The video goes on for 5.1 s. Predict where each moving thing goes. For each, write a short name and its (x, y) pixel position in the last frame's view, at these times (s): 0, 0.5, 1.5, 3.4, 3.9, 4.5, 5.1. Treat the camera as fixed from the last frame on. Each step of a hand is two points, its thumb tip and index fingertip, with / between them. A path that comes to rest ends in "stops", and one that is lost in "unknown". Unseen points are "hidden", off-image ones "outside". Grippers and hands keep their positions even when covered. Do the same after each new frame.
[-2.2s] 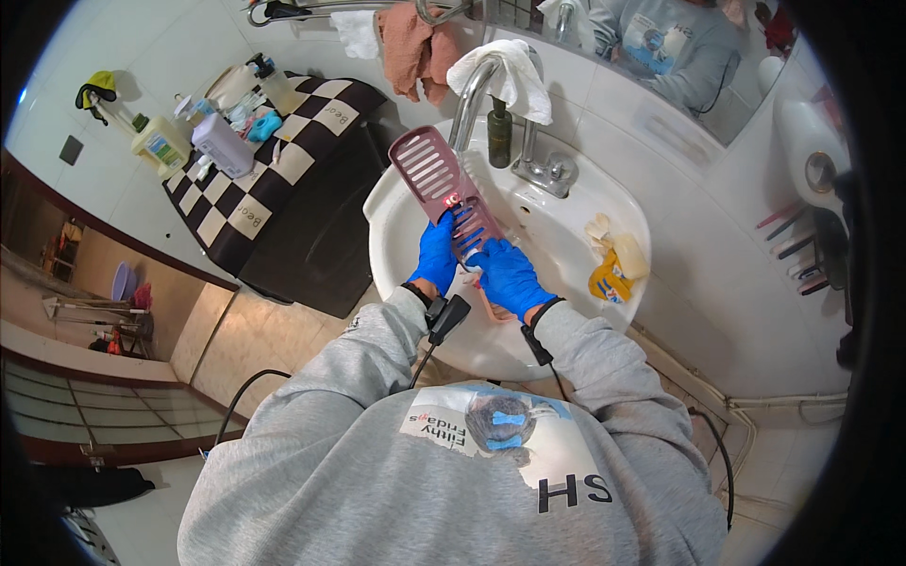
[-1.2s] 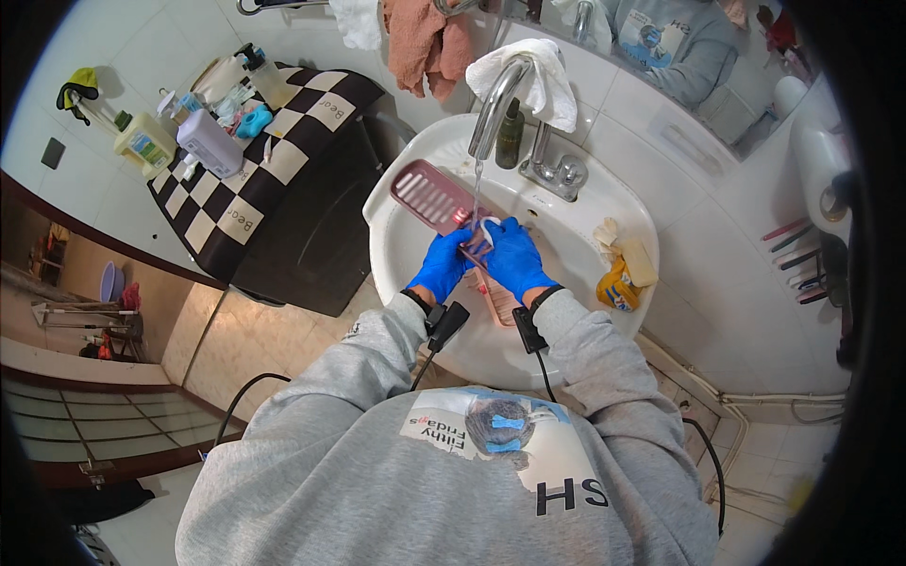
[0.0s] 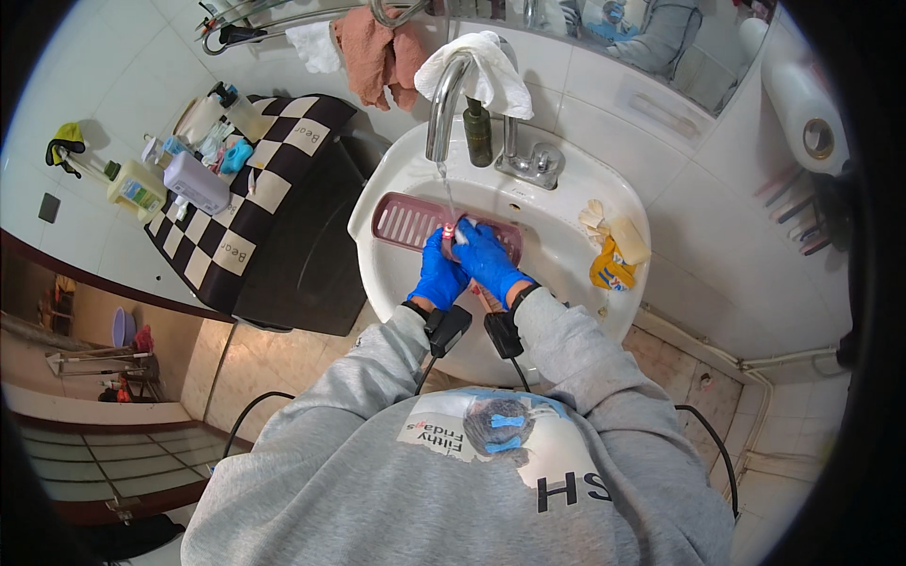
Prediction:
mauve slotted soap tray: (447, 232) (445, 232) (446, 218) (439, 234) (455, 228) (461, 228) (430, 223)
small white cleaning wipe: (463, 232) (456, 244) hidden (517, 257) (514, 256) (512, 255) (481, 262)
left hand: (440, 227)/(466, 225) (439, 230)/(465, 228) (438, 222)/(458, 216) (431, 232)/(447, 229) (443, 227)/(455, 221) (452, 232)/(460, 228) (435, 227)/(440, 221)
right hand: (453, 250)/(457, 227) (458, 260)/(455, 243) (466, 245)/(464, 241) (515, 236)/(512, 232) (502, 245)/(512, 247) (513, 237)/(524, 243) (491, 247)/(496, 247)

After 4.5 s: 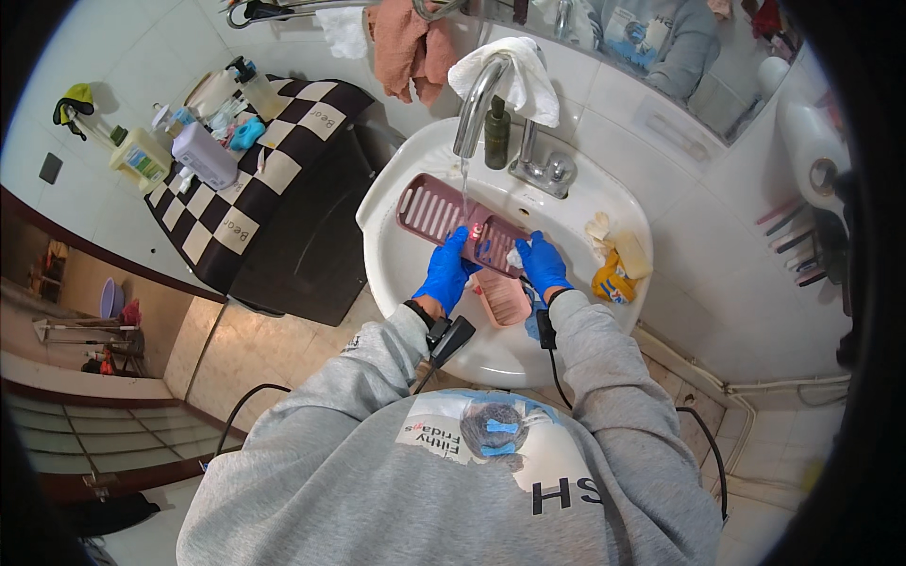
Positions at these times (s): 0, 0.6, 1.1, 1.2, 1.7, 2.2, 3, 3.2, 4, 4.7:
mauve slotted soap tray: (469, 228) (439, 219) (445, 230) (451, 227) (481, 256) (490, 279) (468, 248) (481, 228) (472, 247) (472, 278)
small white cleaning wipe: (515, 259) (487, 263) (488, 267) (497, 269) (487, 223) (501, 221) (475, 215) (517, 213) (497, 220) (466, 236)
left hand: (461, 231)/(468, 227) (444, 224)/(449, 219) (451, 235)/(452, 231) (457, 237)/(457, 234) (476, 267)/(468, 240) (480, 285)/(477, 253) (464, 257)/(464, 238) (462, 255)/(462, 234) (473, 238)/(470, 220) (475, 256)/(471, 228)
right hand: (518, 242)/(528, 248) (498, 249)/(501, 250) (499, 244)/(505, 252) (505, 240)/(511, 250) (489, 225)/(493, 209) (502, 211)/(509, 212) (484, 215)/(488, 213) (519, 188)/(518, 192) (495, 189)/(495, 192) (464, 221)/(469, 215)

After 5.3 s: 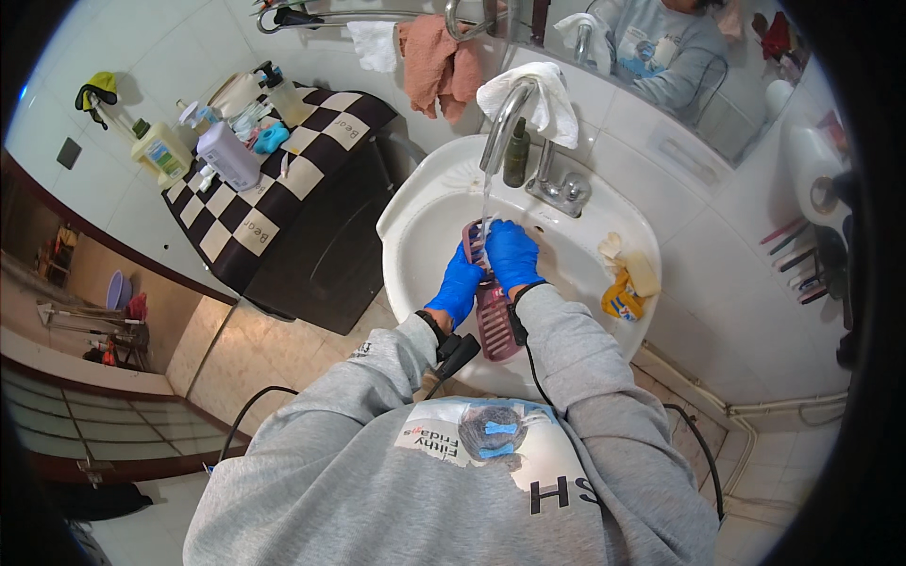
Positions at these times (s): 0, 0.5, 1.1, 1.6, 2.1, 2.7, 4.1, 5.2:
mauve slotted soap tray: (490, 290) (494, 284) (472, 280) (478, 276) (472, 287) (472, 282) (481, 260) (445, 278)
small white cleaning wipe: (488, 229) (489, 222) (467, 246) (481, 240) (488, 267) (470, 259) (469, 256) hidden
left hand: (489, 270)/(484, 237) (496, 259)/(492, 231) (461, 245)/(467, 232) (448, 239)/(449, 229) (453, 233)/(452, 231) (451, 242)/(471, 241) (454, 230)/(472, 226) (419, 250)/(426, 246)
right hand: (490, 236)/(494, 235) (484, 229)/(485, 229) (470, 251)/(470, 250) (491, 245)/(491, 236) (479, 262)/(480, 261) (474, 253)/(472, 253) (486, 267)/(481, 258) (494, 311)/(507, 306)

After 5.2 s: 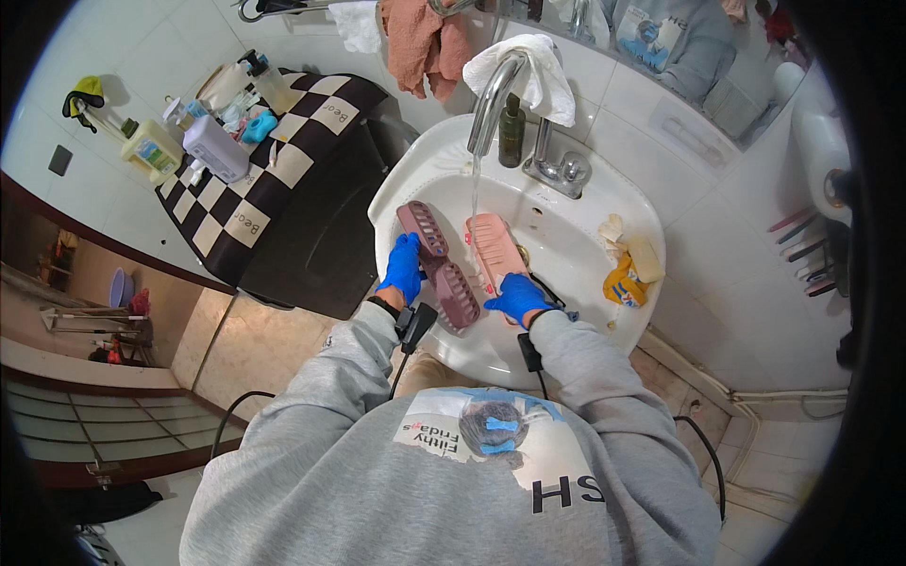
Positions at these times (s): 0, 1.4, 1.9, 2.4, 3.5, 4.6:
mauve slotted soap tray: (437, 266) (503, 297) stops
light pink ribbed soap holder: (497, 256) (495, 244) (496, 238) (496, 232) (460, 207) (457, 213)
small white cleaning wipe: hidden (501, 264) (499, 286) (499, 216) hidden (473, 256)
left hand: (413, 234)/(421, 230) (487, 250)/(508, 259) (497, 244)/(509, 256) (479, 228)/(500, 238) (450, 217)/(473, 228) (442, 216)/(472, 230)
right hand: (493, 296)/(506, 290) (494, 237)/(492, 237) (492, 269)/(489, 257) (496, 222)/(494, 213) (465, 267)/(465, 258) (476, 260)/(473, 254)

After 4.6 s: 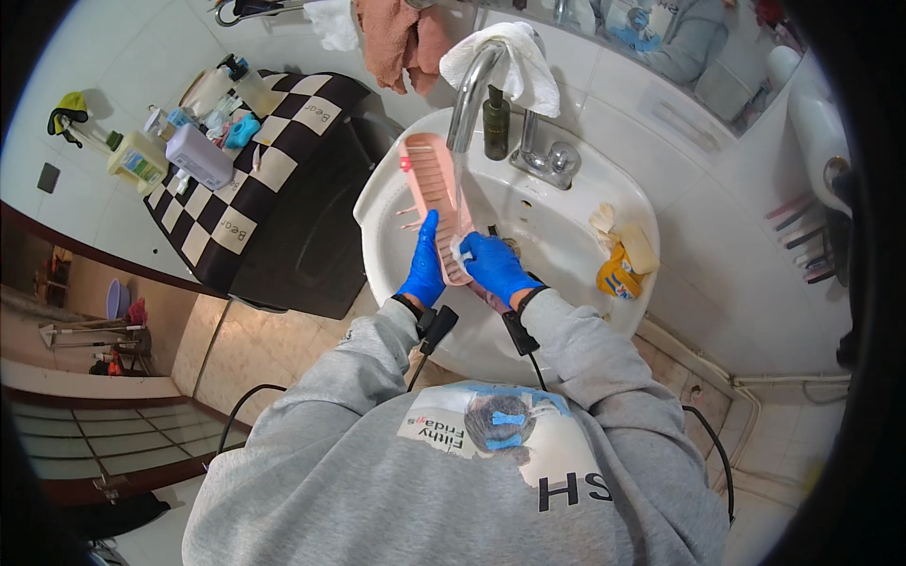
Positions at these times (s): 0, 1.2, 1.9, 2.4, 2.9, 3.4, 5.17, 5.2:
light pink ribbed soap holder: (443, 209) (436, 214) (463, 230) (466, 235) (467, 244) (477, 234) (489, 249) (489, 250)
small white cleaning wipe: (462, 252) (457, 275) (489, 206) (498, 249) (507, 239) (470, 237) hidden hidden
left hand: (428, 214)/(460, 226) (423, 216)/(454, 215) (451, 248)/(458, 243) (457, 246)/(466, 251) (449, 239)/(452, 239) (460, 235)/(470, 240) (492, 268)/(499, 256) (491, 269)/(497, 256)
right hand: (465, 256)/(462, 250) (456, 273)/(457, 266) (481, 210)/(489, 202) (491, 256)/(502, 251) (505, 242)/(511, 233) (468, 236)/(471, 235) (455, 255)/(453, 255) (454, 253)/(453, 253)

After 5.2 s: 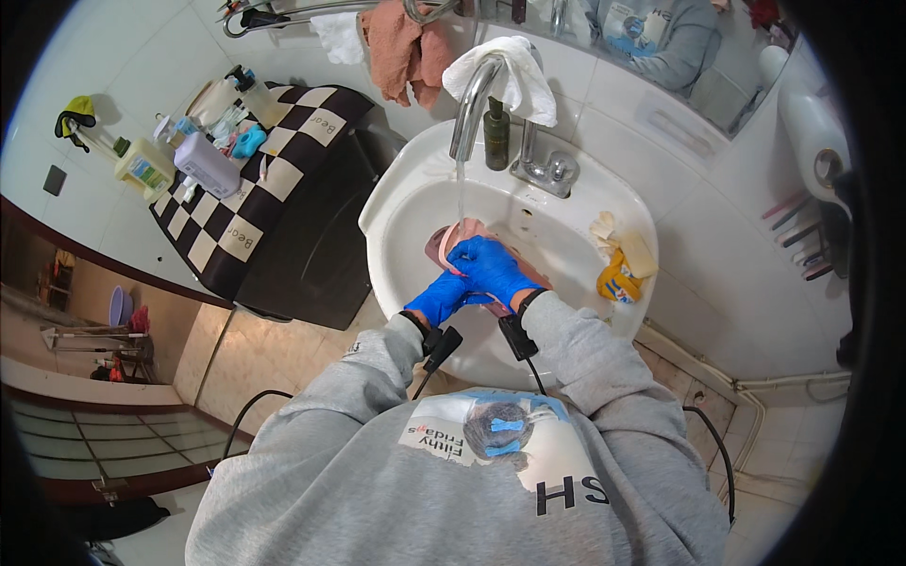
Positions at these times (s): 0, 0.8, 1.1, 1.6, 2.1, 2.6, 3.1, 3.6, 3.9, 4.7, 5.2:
light pink ribbed soap holder: (491, 258) (495, 266) (494, 264) (487, 274) (485, 281) stops
small white cleaning wipe: hidden (451, 267) (459, 254) (445, 260) (485, 265) (451, 267) (454, 264) (456, 261) (458, 260) (463, 242) (455, 275)
left hand: (493, 276)/(499, 264) (482, 282)/(489, 268) (483, 285)/(490, 274) (480, 285)/(487, 275) (472, 291)/(476, 280) (476, 293)/(480, 284) (476, 289)/(482, 278) (471, 288)/(477, 280) (473, 291)/(479, 278) (472, 291)/(478, 278) (466, 282)/(477, 273)
right hand: (457, 262)/(456, 261) (450, 249)/(453, 247) (459, 232)/(461, 232) (447, 270)/(449, 268) (483, 262)/(487, 264) (457, 275)/(461, 269) (456, 282)/(459, 275) (459, 272)/(462, 259) (465, 260)/(468, 250) (467, 261)/(470, 255) (467, 286)/(471, 287)

